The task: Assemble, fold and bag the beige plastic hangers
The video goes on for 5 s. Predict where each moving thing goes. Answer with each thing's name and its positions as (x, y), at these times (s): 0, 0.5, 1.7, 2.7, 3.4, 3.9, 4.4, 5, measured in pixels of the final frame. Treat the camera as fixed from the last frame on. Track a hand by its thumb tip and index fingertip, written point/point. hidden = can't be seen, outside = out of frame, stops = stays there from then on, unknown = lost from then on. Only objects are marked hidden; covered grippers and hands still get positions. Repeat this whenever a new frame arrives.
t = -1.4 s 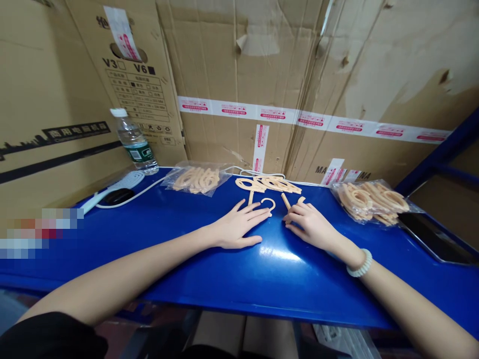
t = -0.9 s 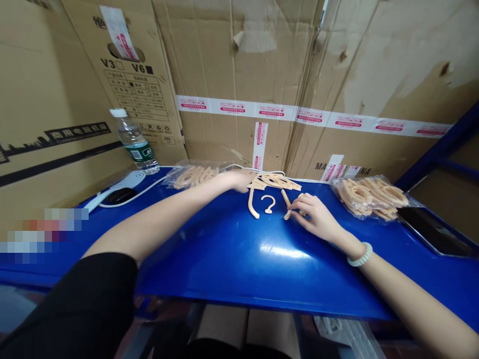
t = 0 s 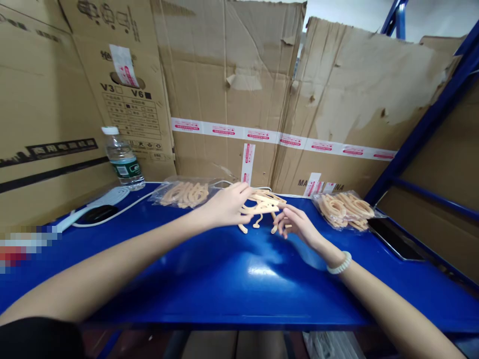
beige folding plastic hanger: (258, 206) (256, 236) (256, 229) (239, 264) (239, 263) (234, 248) (235, 244) (242, 240)
small beige hanger end piece: hidden hidden hidden hidden hidden (294, 201) (285, 214) (273, 206)
left hand: (248, 213)/(255, 198) (251, 235)/(249, 233) (253, 235)/(247, 241) (255, 245)/(251, 258) (254, 244)/(247, 256) (255, 233)/(254, 242) (248, 224)/(250, 227) (247, 230)/(250, 225)
right hand: (280, 210)/(274, 211) (259, 230)/(261, 235) (269, 225)/(273, 224) (267, 243)/(259, 249) (268, 244)/(260, 251) (287, 209)/(284, 208) (292, 216)/(288, 211) (271, 231)/(264, 224)

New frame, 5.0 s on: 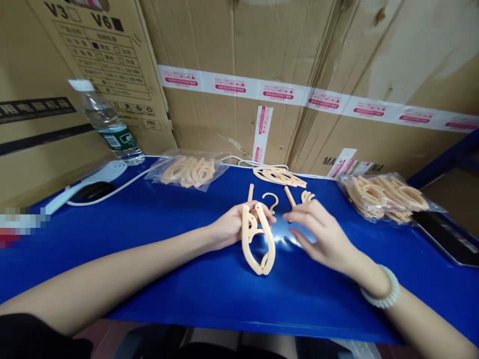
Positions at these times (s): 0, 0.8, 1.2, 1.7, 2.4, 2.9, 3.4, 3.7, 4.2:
beige folding plastic hanger: (257, 237) (262, 234) (262, 228) (256, 226) (249, 218) (249, 215) (257, 209) (258, 211) (260, 212)
left hand: (263, 222)/(267, 217) (264, 210)/(269, 218) (262, 215)/(260, 235) (261, 211)/(255, 227) (254, 203)/(250, 218) (254, 206)/(253, 219) (258, 207)/(259, 212) (259, 209)/(259, 219) (258, 211)/(259, 221)
right hand: (295, 227)/(285, 218) (277, 248)/(272, 254) (279, 240)/(279, 244) (283, 242)/(281, 252) (296, 216)/(282, 217) (289, 218)/(276, 211) (283, 242)/(268, 220) (282, 242)/(267, 219) (283, 237)/(271, 224)

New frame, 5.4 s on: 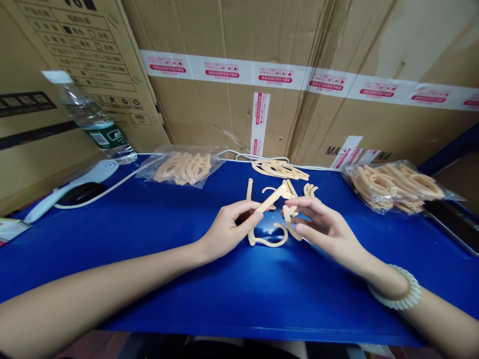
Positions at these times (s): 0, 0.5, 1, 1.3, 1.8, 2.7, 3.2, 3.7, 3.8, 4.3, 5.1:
beige folding plastic hanger: (269, 209) (270, 220) (270, 230) (270, 230) (271, 230) (243, 222) (238, 215) (254, 218) (257, 221) (264, 219) (253, 227)
left hand: (264, 212)/(270, 211) (263, 221)/(272, 214) (268, 230)/(261, 229) (270, 229)/(256, 235) (272, 230)/(256, 238) (254, 197)/(254, 204) (242, 191)/(242, 197) (260, 202)/(252, 202) (264, 207)/(255, 206) (258, 215)/(244, 193) (264, 246)/(267, 255)
right hand: (294, 224)/(287, 206) (288, 221)/(283, 224) (282, 230)/(280, 244) (281, 234)/(285, 250) (284, 234)/(281, 244) (317, 195)/(308, 194) (318, 204)/(303, 207) (285, 241)/(271, 226) (279, 251)/(267, 236) (286, 244)/(280, 235) (276, 262)/(279, 259)

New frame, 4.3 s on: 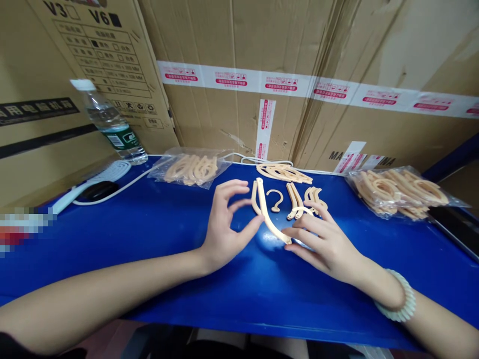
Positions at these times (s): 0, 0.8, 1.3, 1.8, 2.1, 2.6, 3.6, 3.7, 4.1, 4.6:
beige folding plastic hanger: (269, 219) (255, 228) (243, 193) (252, 200) (250, 197) (252, 192) stops
small beige hanger end piece: (317, 198) (317, 198) (317, 198) (317, 198) (317, 198) (319, 202) (325, 199) stops
beige plastic hanger hook: hidden hidden (296, 216) (284, 206) (273, 199) stops
left hand: (263, 215)/(251, 194) (269, 246)/(271, 255) (254, 209)/(262, 212) (250, 214)/(262, 216) (263, 222)/(268, 218) (260, 213)/(264, 214) stops
right hand: (290, 244)/(284, 235) (280, 261)/(283, 259) (291, 227)/(289, 220) (284, 216)/(277, 212) (275, 211)/(268, 207) (320, 214)/(313, 199) (323, 213)/(320, 201) (324, 212)/(322, 199) (296, 217)/(291, 211) (295, 214)/(290, 212)

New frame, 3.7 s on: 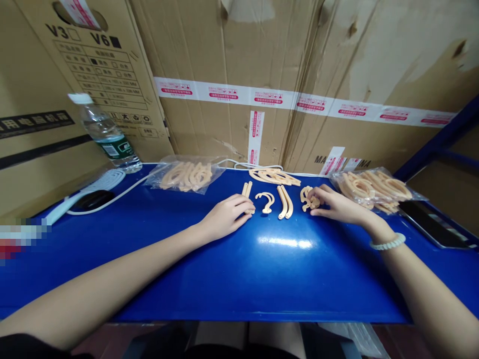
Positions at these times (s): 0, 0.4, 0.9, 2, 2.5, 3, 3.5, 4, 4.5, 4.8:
beige folding plastic hanger: (277, 177) (277, 177) (277, 177) (277, 177) (277, 177) (272, 175) (278, 210) (269, 228) (265, 220) (265, 214)
curved beige hanger arm: (289, 202) (286, 195) (287, 192) (284, 198) stops
left hand: (251, 213)/(256, 211) (253, 214)/(257, 211) (252, 214)/(257, 214) (261, 240)/(257, 240) (260, 239)/(258, 241) (260, 239)/(258, 241) (259, 209)/(259, 198) (264, 223)/(265, 224) (255, 212)/(256, 214) (251, 203)/(249, 210)
right hand: (310, 210)/(308, 199) (285, 216)/(281, 211) (284, 213)/(280, 211) (315, 186)/(311, 185) (289, 185)/(287, 176) (282, 175)/(281, 174) (297, 202)/(292, 193) (283, 219)/(279, 199) (283, 218)/(285, 219) (289, 209)/(291, 211)

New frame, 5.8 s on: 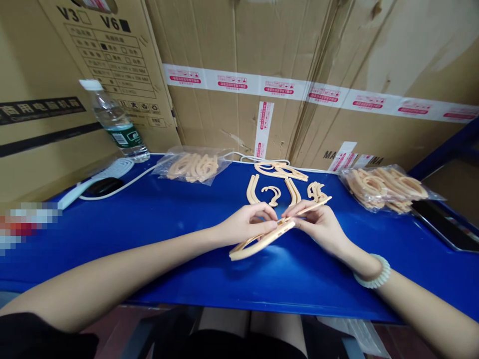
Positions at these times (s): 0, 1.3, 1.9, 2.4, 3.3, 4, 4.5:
beige folding plastic hanger: (263, 237) (259, 245) (254, 232) (258, 230) (261, 227) (270, 215) (266, 214)
small beige hanger end piece: hidden hidden (322, 192) (328, 181) (314, 190) stops
left hand: (280, 223)/(275, 224) (275, 226)/(271, 238) (280, 219)/(278, 229) (274, 210)/(276, 212) (269, 211)/(275, 205) (269, 205)/(268, 220) (265, 200)/(261, 213)
right hand: (287, 220)/(288, 218) (293, 227)/(282, 235) (303, 196)/(297, 199) (327, 188)/(326, 177) (298, 212)/(293, 206) (276, 232)/(275, 234) (280, 224)/(283, 233)

